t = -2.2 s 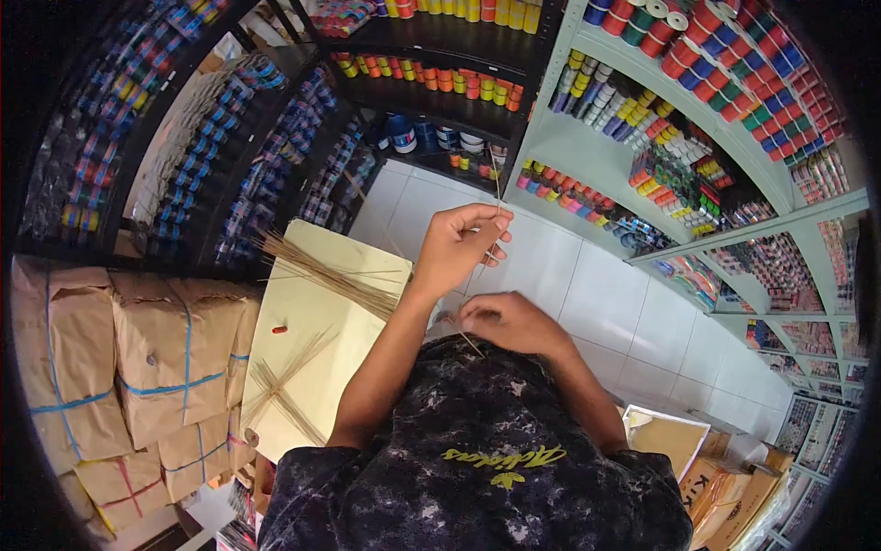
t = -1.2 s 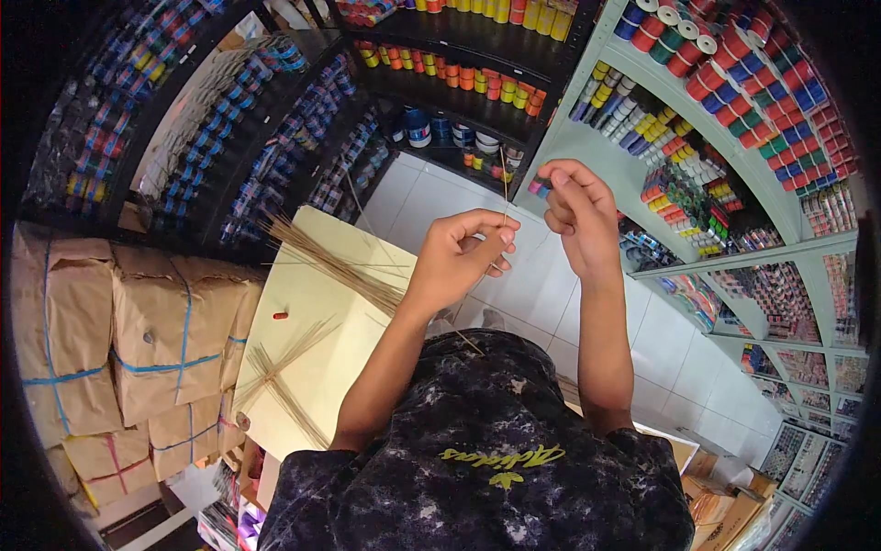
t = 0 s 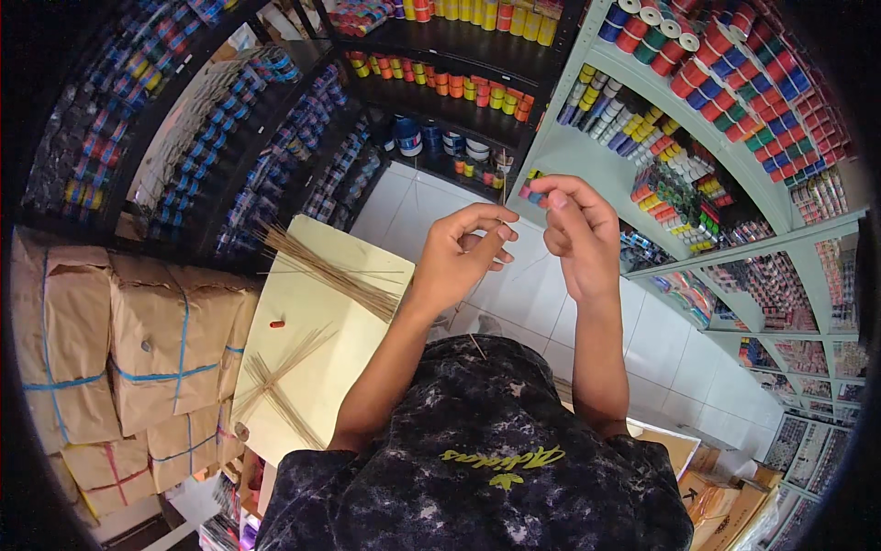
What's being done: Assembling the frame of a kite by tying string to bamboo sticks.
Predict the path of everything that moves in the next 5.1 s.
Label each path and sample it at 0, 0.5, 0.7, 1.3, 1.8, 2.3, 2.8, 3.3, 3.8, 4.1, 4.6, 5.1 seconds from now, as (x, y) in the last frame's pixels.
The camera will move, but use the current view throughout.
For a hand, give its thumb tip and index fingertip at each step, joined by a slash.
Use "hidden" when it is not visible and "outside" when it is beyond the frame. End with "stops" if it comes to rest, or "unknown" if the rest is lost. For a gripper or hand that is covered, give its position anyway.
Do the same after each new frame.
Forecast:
crossed bamboo kite frame with string: (487, 262) (486, 261) (484, 260) (486, 264) (489, 264) (487, 262) (488, 261) (485, 261) (483, 261) (473, 261) (436, 262) (476, 259)
left hand: (504, 234)/(513, 219) (506, 227)/(516, 220) (496, 218)/(507, 215) (485, 230)/(484, 214) (492, 232)/(500, 225) (496, 223)/(502, 228) (492, 218)/(500, 224) (501, 245)/(495, 223) (489, 246)/(499, 205) (474, 244)/(490, 205) (443, 225)/(450, 188) (481, 241)/(495, 201)
right hand: (555, 193)/(537, 188) (555, 197)/(536, 196) (494, 263)/(491, 266) (529, 258)/(526, 258) (522, 225)/(522, 222) (518, 223)/(516, 209) (514, 232)/(510, 202) (513, 231)/(514, 218) (526, 237)/(528, 228) (541, 241)/(544, 225) (632, 247)/(628, 236) (528, 217)/(524, 186)

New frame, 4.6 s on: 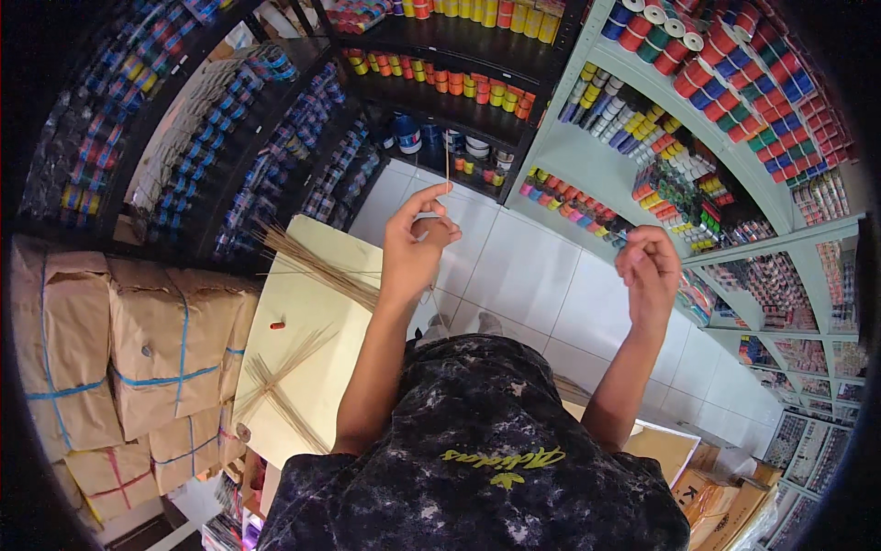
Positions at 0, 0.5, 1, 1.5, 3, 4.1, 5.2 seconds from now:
crossed bamboo kite frame with string: (438, 264) (478, 262) (476, 259) (478, 257) (474, 263) (459, 263) (471, 261)
left hand: (445, 227)/(451, 189) (483, 244)/(498, 203) (477, 241)/(493, 195) (479, 240)/(496, 195) (475, 238)/(488, 195) (472, 208)/(481, 174) (418, 217)/(417, 200)
right hand: (635, 250)/(632, 239) (530, 220)/(526, 188) (520, 199)/(516, 200) (536, 180)/(530, 179) (523, 221)/(517, 221) (491, 292)/(488, 288) (492, 295)/(491, 298)

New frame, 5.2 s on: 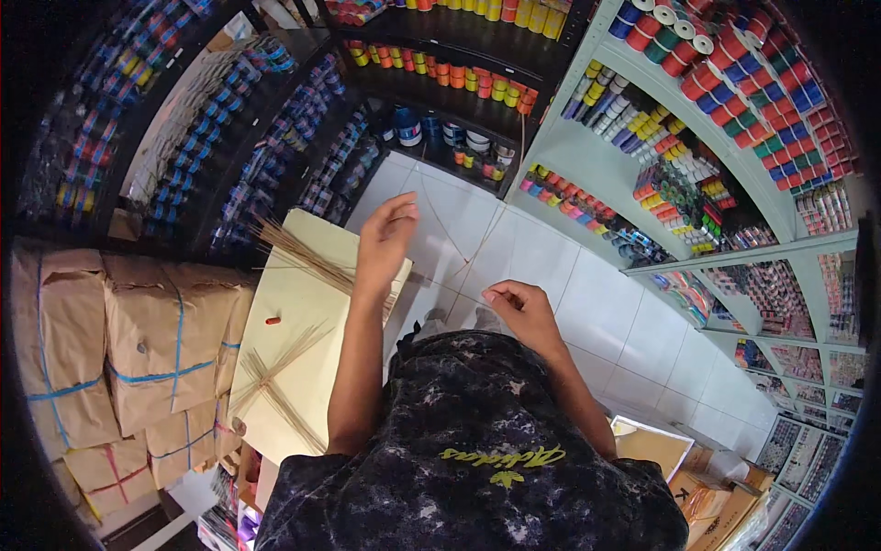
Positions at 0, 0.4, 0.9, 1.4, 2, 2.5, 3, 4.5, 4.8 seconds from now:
crossed bamboo kite frame with string: (468, 262) (478, 253) (499, 250) (500, 248) (528, 233) (534, 223) (525, 222) (577, 245) (589, 254)
left hand: (415, 217)/(415, 198) (390, 241)/(391, 224) (384, 252)/(387, 234) (401, 260)/(408, 246) (411, 282)/(417, 296) (414, 285)/(415, 297) (414, 311)/(414, 302) (392, 297)/(387, 295) (391, 298)/(387, 292)
right hand: (489, 296)/(488, 299) (495, 286)/(495, 288) (514, 279)/(513, 279) (520, 281)/(519, 280) (558, 268)/(550, 267) (578, 250)/(569, 251) (557, 252)/(549, 254) (621, 268)/(612, 270) (638, 278)/(629, 279)

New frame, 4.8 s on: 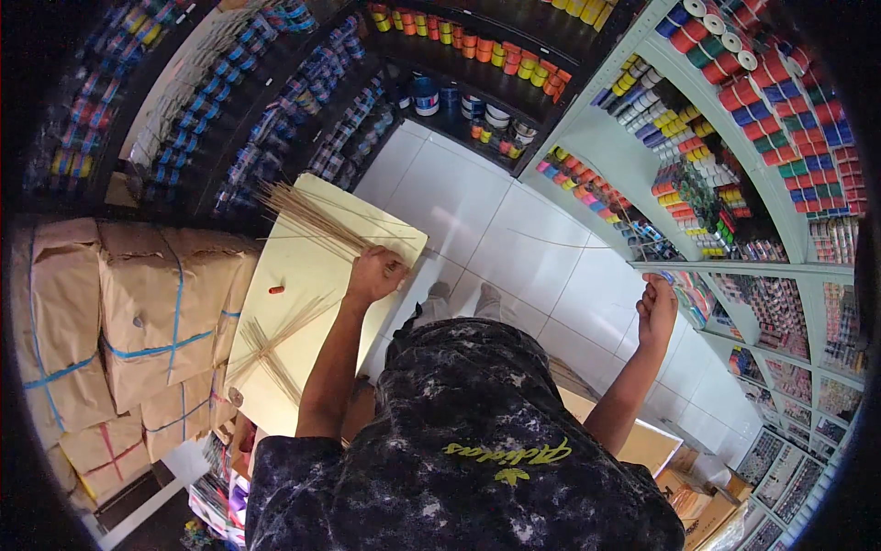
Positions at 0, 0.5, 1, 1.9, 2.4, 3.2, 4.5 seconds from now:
crossed bamboo kite frame with string: (610, 247) (637, 268) (659, 286) (698, 323) (681, 288) (652, 225) (599, 182)
left hand: (403, 272)/(399, 266) (401, 278)/(398, 267) (404, 278)/(399, 265) (403, 253)/(400, 231) (382, 254)/(379, 234) (479, 258)/(490, 235) (361, 244)/(337, 250)
right hand: (656, 278)/(647, 277) (672, 303)/(664, 301) (690, 325)/(683, 322) (720, 361)/(715, 356) (698, 323)/(691, 319) (670, 265)/(664, 262) (623, 223)/(615, 225)

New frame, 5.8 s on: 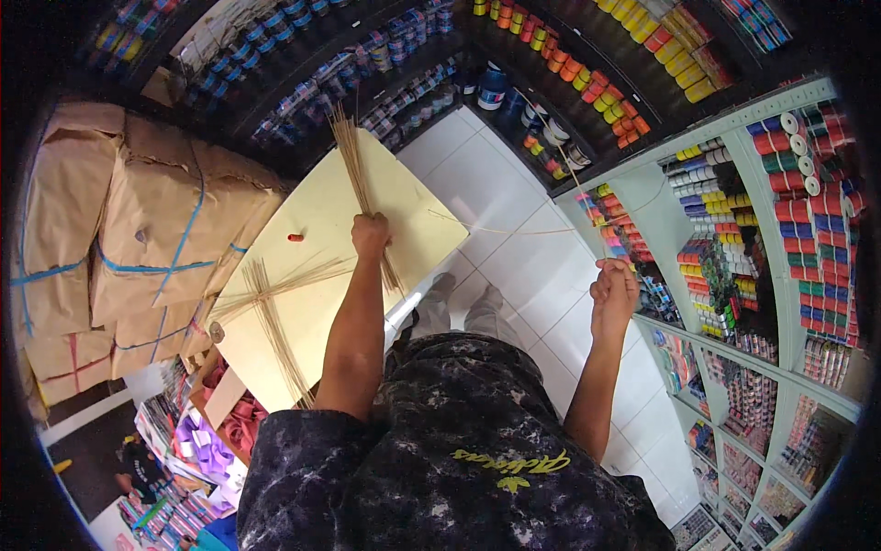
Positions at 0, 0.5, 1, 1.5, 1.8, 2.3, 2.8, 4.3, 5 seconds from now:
crossed bamboo kite frame with string: (595, 227) (598, 220) (584, 186) (570, 172) (565, 179) (580, 199) (589, 215) (576, 250) (555, 231)
bundle of straight bamboo sticks: (366, 207) (319, 208) (246, 348) (236, 362) (243, 354) (247, 353) (236, 345) hidden hidden
left hand: (379, 215)/(379, 224) (328, 253)/(337, 271) (271, 398)/(279, 405) (266, 407)/(266, 411) (273, 401)/(272, 402) (277, 399)/(264, 400) (246, 361)/(225, 364) (533, 85)/(547, 85) (509, 76)/(514, 69)
right hand: (610, 265)/(606, 265) (614, 260)/(609, 258) (604, 230)/(598, 227) (592, 212)/(586, 210) (587, 227)/(581, 225) (600, 244)/(590, 240) (605, 257)/(599, 253) (588, 294)/(577, 291) (576, 280)/(565, 278)

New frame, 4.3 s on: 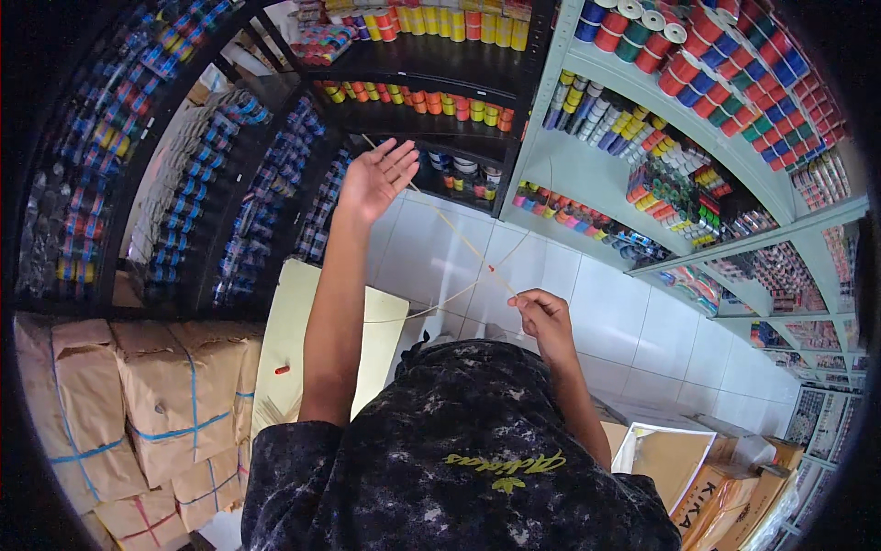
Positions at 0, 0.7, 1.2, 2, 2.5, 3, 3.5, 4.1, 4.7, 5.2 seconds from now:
crossed bamboo kite frame with string: (489, 269) (460, 263) (453, 283) (455, 307) (461, 295) (457, 293) (437, 323) (430, 322) (429, 318) (400, 310)
left hand: (380, 151)/(395, 142) (362, 155)/(363, 146) (358, 175)/(359, 168) (351, 204)/(374, 212) (351, 216)/(360, 218) (365, 242)/(378, 230) (448, 266)/(454, 237) (448, 289)/(441, 260) (452, 343)/(461, 327) (435, 317)/(436, 311)
right hand: (521, 301)/(511, 304) (497, 297)/(488, 299) (488, 320)/(480, 320) (487, 341)/(479, 341) (490, 327)/(479, 328) (480, 328)/(475, 330) (466, 347)/(466, 345) (467, 353)/(466, 350) (464, 346)/(462, 342) (477, 316)/(468, 299)

